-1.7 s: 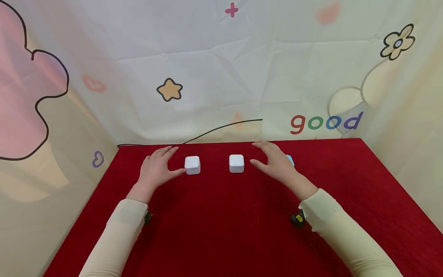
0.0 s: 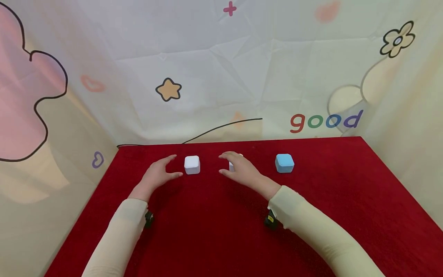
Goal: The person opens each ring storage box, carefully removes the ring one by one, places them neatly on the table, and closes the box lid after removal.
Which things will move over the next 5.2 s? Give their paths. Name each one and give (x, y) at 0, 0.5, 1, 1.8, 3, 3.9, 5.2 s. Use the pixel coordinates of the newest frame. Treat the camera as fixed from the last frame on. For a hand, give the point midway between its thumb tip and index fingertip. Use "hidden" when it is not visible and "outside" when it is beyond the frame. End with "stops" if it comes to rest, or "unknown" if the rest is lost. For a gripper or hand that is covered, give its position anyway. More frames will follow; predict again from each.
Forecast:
left hand: (183, 163) (184, 164) (186, 163) (188, 164) (189, 165) stops
right hand: (223, 163) (218, 163) (214, 163) (207, 161) (203, 158) (198, 160) (198, 160)

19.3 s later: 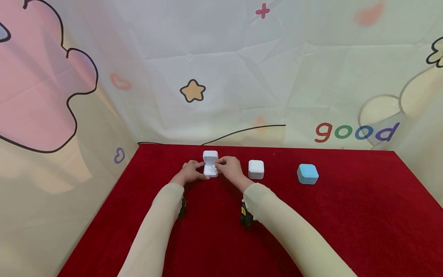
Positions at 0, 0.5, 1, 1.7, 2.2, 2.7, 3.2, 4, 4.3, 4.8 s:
silver ring: (213, 167) (211, 168) (208, 170) (208, 174) (208, 176) (206, 181) (203, 189) (201, 197) stops
right hand: (218, 163) (216, 164) (214, 168) (214, 171) (214, 175) (212, 179) (209, 185) (208, 193) stops

